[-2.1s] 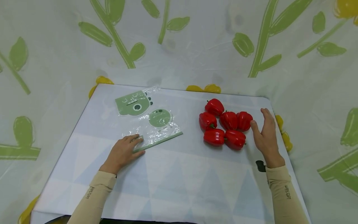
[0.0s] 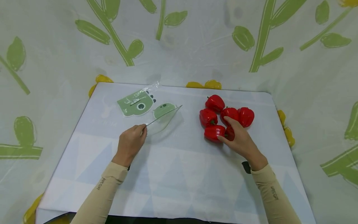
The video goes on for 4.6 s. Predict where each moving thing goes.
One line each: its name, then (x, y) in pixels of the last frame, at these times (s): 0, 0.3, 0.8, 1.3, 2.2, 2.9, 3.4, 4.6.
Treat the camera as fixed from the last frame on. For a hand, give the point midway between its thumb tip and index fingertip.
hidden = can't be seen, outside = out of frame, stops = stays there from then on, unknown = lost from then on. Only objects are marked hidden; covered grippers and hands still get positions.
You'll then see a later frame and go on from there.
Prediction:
red bell pepper: (214, 133) (214, 133) (214, 133) (211, 126) (192, 123) (176, 126) (176, 126) (171, 124)
left hand: (144, 128) (150, 130) (155, 131) (156, 130) (157, 130) (158, 129) (157, 125) (158, 122)
right hand: (221, 129) (215, 133) (214, 134) (211, 128) (193, 125) (178, 128) (177, 128) (171, 125)

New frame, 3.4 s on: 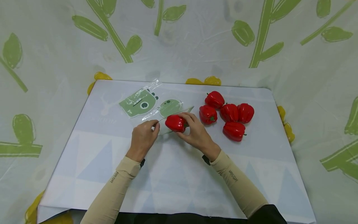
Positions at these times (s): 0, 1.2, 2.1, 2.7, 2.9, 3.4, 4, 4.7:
red bell pepper: (176, 123) (171, 122) (168, 120) (165, 119) stops
right hand: (177, 125) (171, 123) (169, 121) (168, 121) (171, 120) (187, 117) (219, 121) (235, 128)

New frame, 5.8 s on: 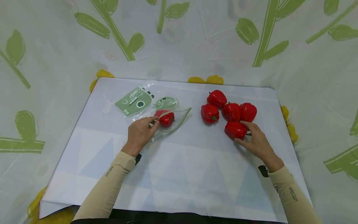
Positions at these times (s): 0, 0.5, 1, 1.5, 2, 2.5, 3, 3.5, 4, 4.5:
red bell pepper: (235, 130) (229, 124) (208, 122) (189, 122) (181, 122) (178, 122) (175, 119) (173, 117) (171, 116) (169, 116)
right hand: (238, 133) (234, 127) (212, 125) (192, 125) (183, 124) (180, 124) (179, 121) (177, 118) (173, 117) (172, 117)

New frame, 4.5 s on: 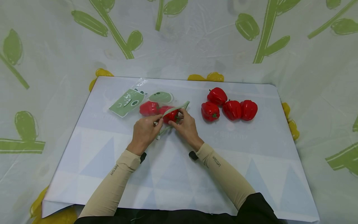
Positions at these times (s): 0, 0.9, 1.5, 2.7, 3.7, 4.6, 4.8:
red bell pepper: (168, 114) (160, 105) stops
red bell pepper: (210, 111) (210, 111) (210, 111) (209, 111) (188, 123) (176, 119) (173, 117)
right hand: (172, 116) (183, 113) (202, 112) (209, 112) (191, 126) (178, 120) (175, 118)

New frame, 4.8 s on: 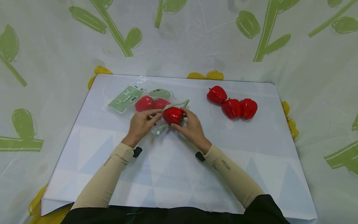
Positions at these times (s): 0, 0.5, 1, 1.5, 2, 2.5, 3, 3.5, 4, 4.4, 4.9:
red bell pepper: (249, 108) (249, 108) (249, 108) (249, 108) (249, 108) (249, 108) (249, 108) (249, 107) (253, 105) (255, 105) (256, 105)
right hand: (175, 117) (172, 115) (168, 115) (167, 116) (173, 115) (192, 108) (217, 105) (248, 101) (254, 104) (255, 104) (257, 105)

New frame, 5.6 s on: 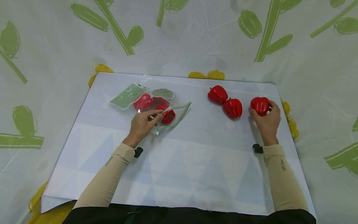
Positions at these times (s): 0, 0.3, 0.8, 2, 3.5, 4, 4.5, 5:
red bell pepper: (260, 106) (261, 100) (247, 97) (192, 124) (174, 117) (172, 115) (171, 114) (168, 112)
right hand: (262, 104) (263, 100) (249, 98) (194, 127) (175, 117) (171, 115) (168, 114) (166, 114)

